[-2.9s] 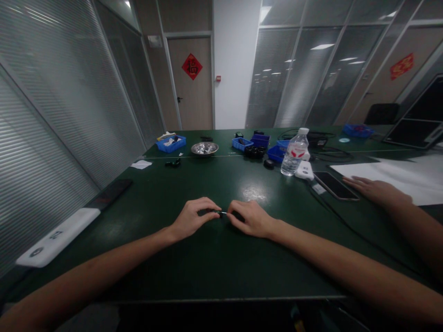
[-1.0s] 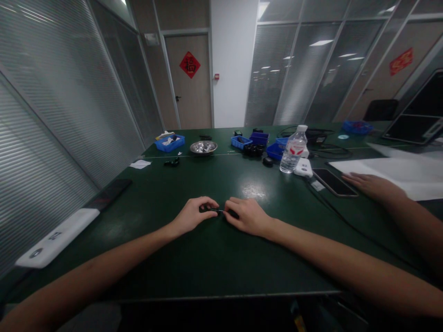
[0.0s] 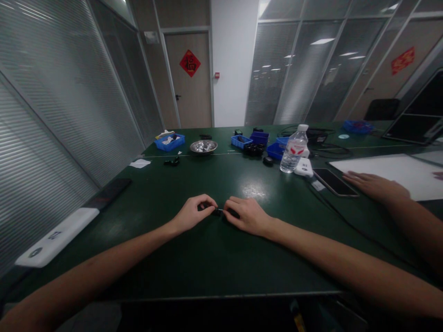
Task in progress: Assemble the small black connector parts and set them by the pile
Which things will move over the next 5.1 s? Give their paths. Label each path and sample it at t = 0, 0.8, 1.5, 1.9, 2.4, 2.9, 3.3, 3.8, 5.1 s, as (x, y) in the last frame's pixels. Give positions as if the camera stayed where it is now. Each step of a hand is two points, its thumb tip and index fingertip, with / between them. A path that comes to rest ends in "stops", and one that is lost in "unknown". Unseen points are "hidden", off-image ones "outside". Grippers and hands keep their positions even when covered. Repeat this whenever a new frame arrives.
small black connector with green circuit board: (211, 208) (212, 205) (214, 210) (209, 205) (167, 177) (150, 176) stops
left hand: (215, 208)/(217, 207) (213, 206)/(215, 200) (215, 212)/(217, 210) (210, 206)/(212, 204) (166, 178)/(166, 176) (148, 176)/(148, 174) (150, 177)/(149, 175) (153, 178)/(153, 176) (153, 174)/(150, 168)

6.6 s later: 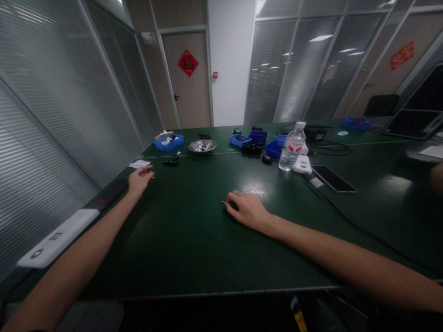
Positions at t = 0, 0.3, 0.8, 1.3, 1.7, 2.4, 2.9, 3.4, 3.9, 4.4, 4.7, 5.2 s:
small black connector with green circuit board: (150, 175) (151, 176) (153, 175) (153, 176) (168, 178) (210, 212) (210, 210) (209, 205) (206, 203) (211, 205) stops
left hand: (154, 174)/(152, 167) (154, 174)/(152, 168) (156, 173)/(153, 166) (156, 175)/(154, 167) (169, 176)/(174, 169) (207, 218)/(217, 208) (207, 217)/(216, 206) (207, 202)/(215, 198) (206, 197)/(214, 194) (208, 207)/(215, 204) (208, 215)/(215, 205) (209, 213)/(216, 207)

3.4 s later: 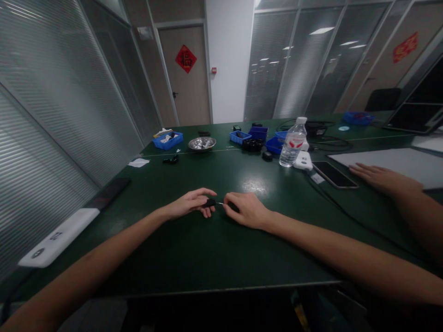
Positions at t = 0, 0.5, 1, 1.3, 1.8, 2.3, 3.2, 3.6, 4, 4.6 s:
left hand: (207, 200)/(216, 196) (206, 195)/(214, 192) (209, 205)/(215, 201) (208, 213)/(216, 202) (209, 210)/(217, 205) (210, 208)/(217, 203) stops

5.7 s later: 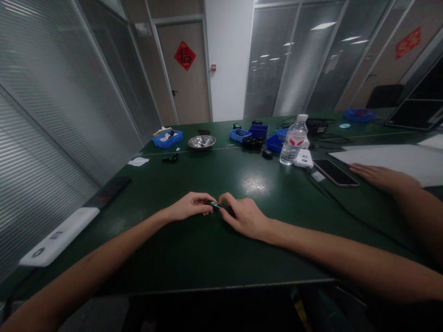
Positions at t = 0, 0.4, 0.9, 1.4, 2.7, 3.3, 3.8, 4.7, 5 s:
left hand: (212, 210)/(218, 207) (212, 210)/(218, 206) (211, 209)/(218, 205) (211, 210)/(218, 205) (213, 206)/(219, 195) (213, 211)/(217, 205) stops
right hand: (222, 211)/(220, 204) (222, 212)/(216, 202) (223, 215)/(209, 199) (222, 214)/(208, 199) (224, 205)/(212, 197) (225, 214)/(210, 202) stops

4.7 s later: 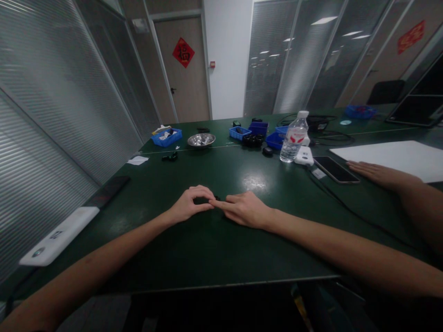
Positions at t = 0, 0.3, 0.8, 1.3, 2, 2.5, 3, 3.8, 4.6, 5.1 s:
small black connector with green circuit board: (216, 198) (216, 198) (214, 200) (215, 199) (177, 173) (147, 174) (148, 172) stops
left hand: (213, 207)/(215, 204) (212, 206)/(215, 203) (210, 202)/(213, 198) (213, 201)/(215, 197) (176, 175)/(176, 171) (147, 174)/(144, 173) (148, 173)/(146, 171) (150, 173)/(146, 172) (151, 174)/(150, 173) (151, 174)/(151, 174)
right hand: (227, 212)/(212, 202) (227, 212)/(211, 200) (227, 206)/(215, 195) stops

